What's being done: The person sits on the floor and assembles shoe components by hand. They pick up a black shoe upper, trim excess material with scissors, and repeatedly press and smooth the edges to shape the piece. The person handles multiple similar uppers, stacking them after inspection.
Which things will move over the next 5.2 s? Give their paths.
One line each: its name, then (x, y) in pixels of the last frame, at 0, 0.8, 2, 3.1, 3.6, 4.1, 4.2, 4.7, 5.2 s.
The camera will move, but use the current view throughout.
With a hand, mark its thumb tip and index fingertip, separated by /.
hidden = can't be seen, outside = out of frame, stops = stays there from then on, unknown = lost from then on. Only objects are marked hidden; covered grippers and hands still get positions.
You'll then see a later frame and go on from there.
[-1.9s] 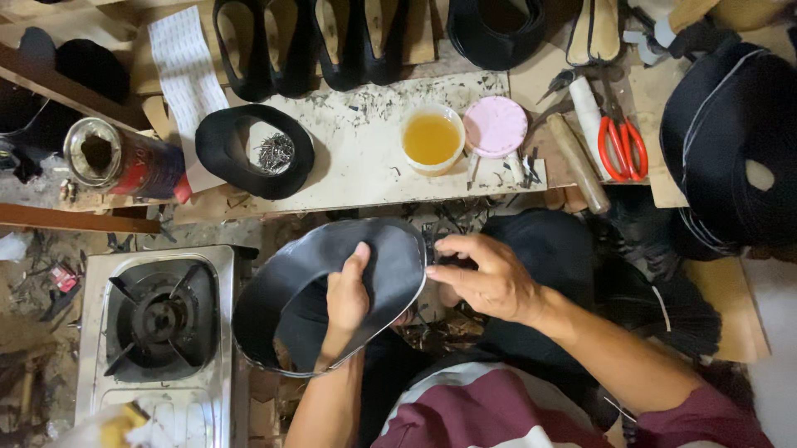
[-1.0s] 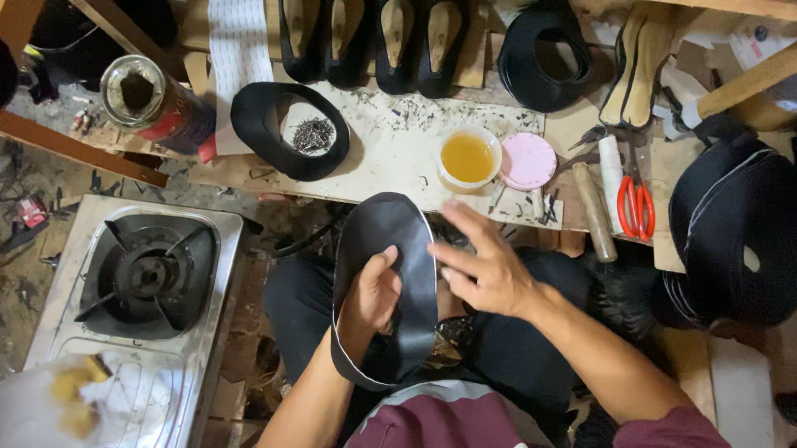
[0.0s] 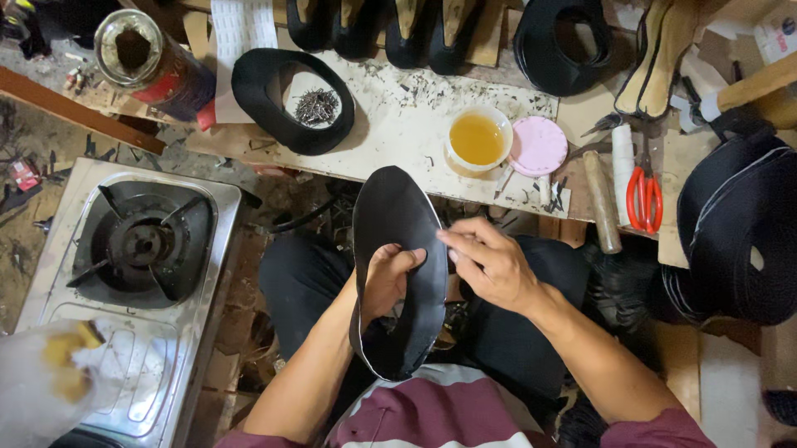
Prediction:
black shoe upper: (400, 274) (392, 256) (387, 221) (409, 289) (646, 387) (540, 421) (536, 409) (541, 406) hidden
left hand: (419, 255)/(431, 250) (419, 244)/(422, 255) (419, 241)/(434, 231) (466, 292)/(470, 279) (526, 388)/(532, 379) (523, 391)/(533, 383) (524, 391)/(535, 383) (526, 390)/(538, 383) (441, 262)/(445, 237)
right hand: (458, 253)/(441, 232) (448, 255)/(446, 214) (454, 269)/(433, 270) (465, 377)/(533, 328) (677, 438)/(743, 435) (564, 405)/(597, 413) (560, 403)/(586, 414) (565, 394)/(586, 408) (524, 388)/(532, 385)

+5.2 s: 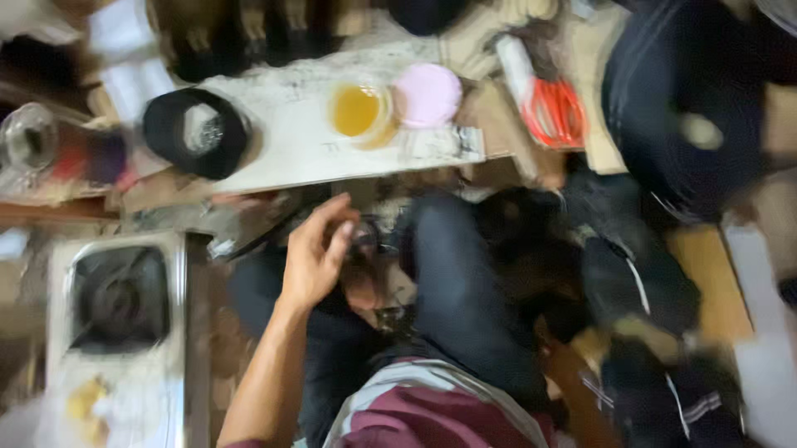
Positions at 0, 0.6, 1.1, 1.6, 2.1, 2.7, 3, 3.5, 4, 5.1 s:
black shoe upper: (196, 133) (191, 112) (314, 306) (359, 303) (321, 290) (322, 292) (324, 268) (308, 252) (316, 197) (355, 232)
left hand: (347, 227)/(344, 200) (199, 146)/(202, 146) (329, 244)/(335, 233) (324, 241)/(330, 232) (376, 259)/(365, 273) (364, 267)/(364, 245) (341, 260)/(328, 230) (323, 258)/(319, 224) (324, 231)/(329, 189) (324, 248)/(330, 199)
right hand: (528, 337)/(538, 333) (565, 245)/(578, 223) (400, 236)/(401, 206) (383, 234)/(377, 195) (385, 249)/(377, 219) (376, 246)/(371, 214) (341, 177)/(347, 138) (367, 133)/(362, 88) (373, 222)/(326, 210) (388, 228)/(351, 228)

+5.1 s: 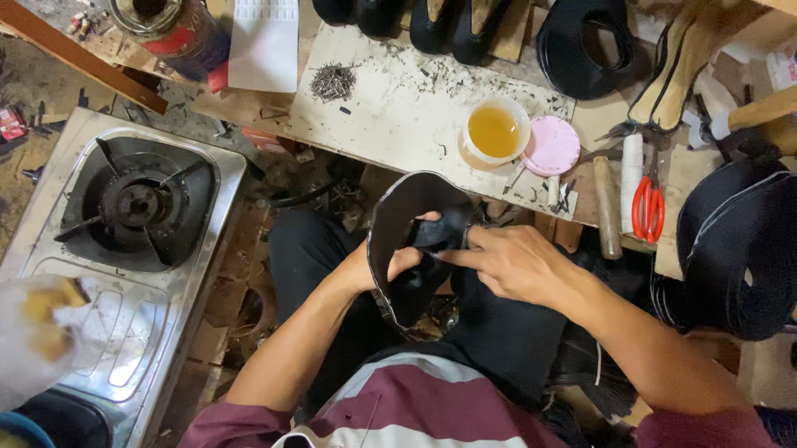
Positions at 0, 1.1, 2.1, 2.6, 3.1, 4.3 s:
black shoe upper: (417, 246) (369, 254) (404, 261) (403, 251) (415, 284) (425, 297)
left hand: (410, 259)/(432, 220) (395, 233)/(407, 191) (419, 224)/(422, 182) (412, 227)/(407, 180) (408, 230)/(401, 208) (407, 246)/(412, 243)
right hand: (480, 268)/(448, 255) (474, 231)/(467, 213) (461, 273)/(426, 245) (473, 242)/(470, 213) (428, 243)/(441, 204) (460, 213)/(480, 176)

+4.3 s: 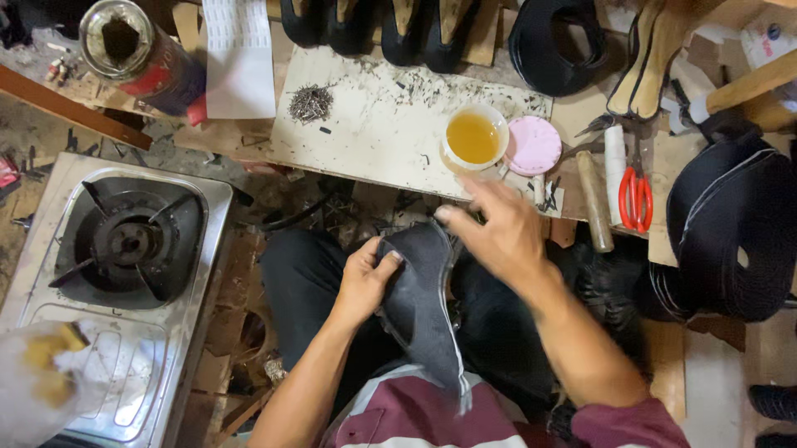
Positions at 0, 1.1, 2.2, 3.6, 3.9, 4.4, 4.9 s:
black shoe upper: (423, 305) (349, 270) (419, 290) (272, 275) (351, 325) (354, 295) (319, 271)
left hand: (400, 255)/(405, 252) (414, 253)/(430, 244) (406, 237)/(416, 242) (320, 213)/(340, 222) (360, 216)/(363, 217) (321, 204)/(331, 195) (310, 203)/(310, 197)
right hand: (448, 218)/(464, 180) (453, 248)/(436, 224) (450, 258)/(431, 253) (392, 242)/(380, 209) (397, 249)/(369, 220) (435, 223)/(413, 210) (454, 167)/(466, 126)

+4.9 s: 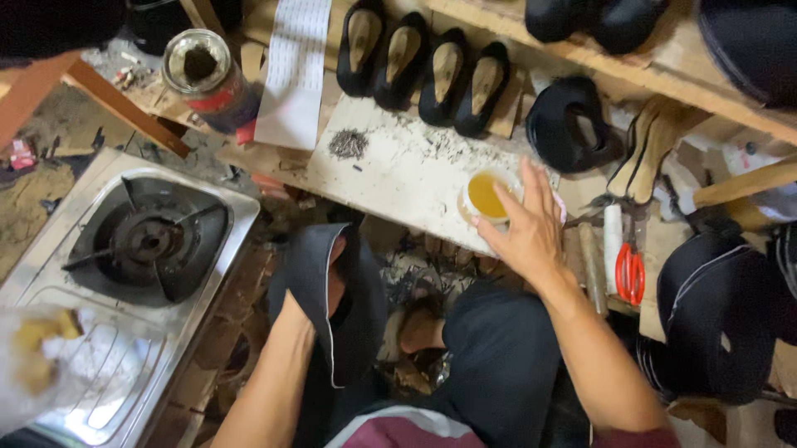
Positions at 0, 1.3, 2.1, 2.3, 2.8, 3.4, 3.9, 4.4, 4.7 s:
black shoe upper: (331, 305) (386, 305) (372, 318) (364, 316) (352, 303) (337, 309) (359, 312) (336, 298) (336, 315)
left hand: (334, 239)/(336, 233) (380, 234)/(391, 227) (393, 279)/(407, 278) (385, 276)/(397, 272) (363, 255)/(375, 253) (379, 285)/(388, 287) (398, 291)/(411, 291) (375, 266)/(386, 284) (393, 304)/(406, 304)
right hand: (476, 227)/(492, 192) (437, 296)/(428, 259) (440, 291)/(414, 274) (442, 300)/(414, 288) (408, 308)/(403, 267) (482, 222)/(495, 211) (434, 305)/(415, 292) (438, 318)/(425, 303) (434, 316)/(416, 304)

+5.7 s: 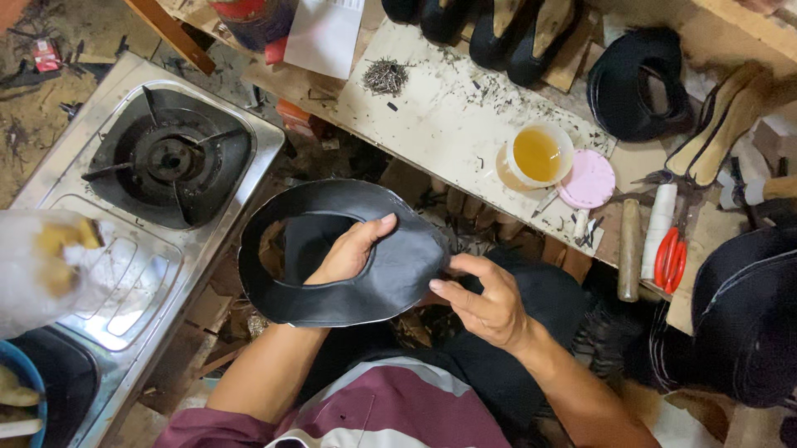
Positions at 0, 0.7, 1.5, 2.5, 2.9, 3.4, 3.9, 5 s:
black shoe upper: (344, 253) (343, 263) (394, 264) (405, 269) (412, 265) (403, 258) (403, 257) (406, 243)
left hand: (391, 219)/(413, 231) (398, 241)/(415, 244) (406, 235)/(417, 219) (414, 238)/(426, 232) (433, 253)/(428, 276) (425, 245)/(435, 259) (422, 243)/(432, 259) (440, 251)/(448, 255)
right hand: (455, 290)/(439, 282) (464, 276)/(448, 279) (525, 193)/(540, 187) (482, 255)/(465, 252) (484, 237)/(493, 203) (473, 277)/(463, 253) (477, 282)/(461, 271) (471, 300)/(453, 298)

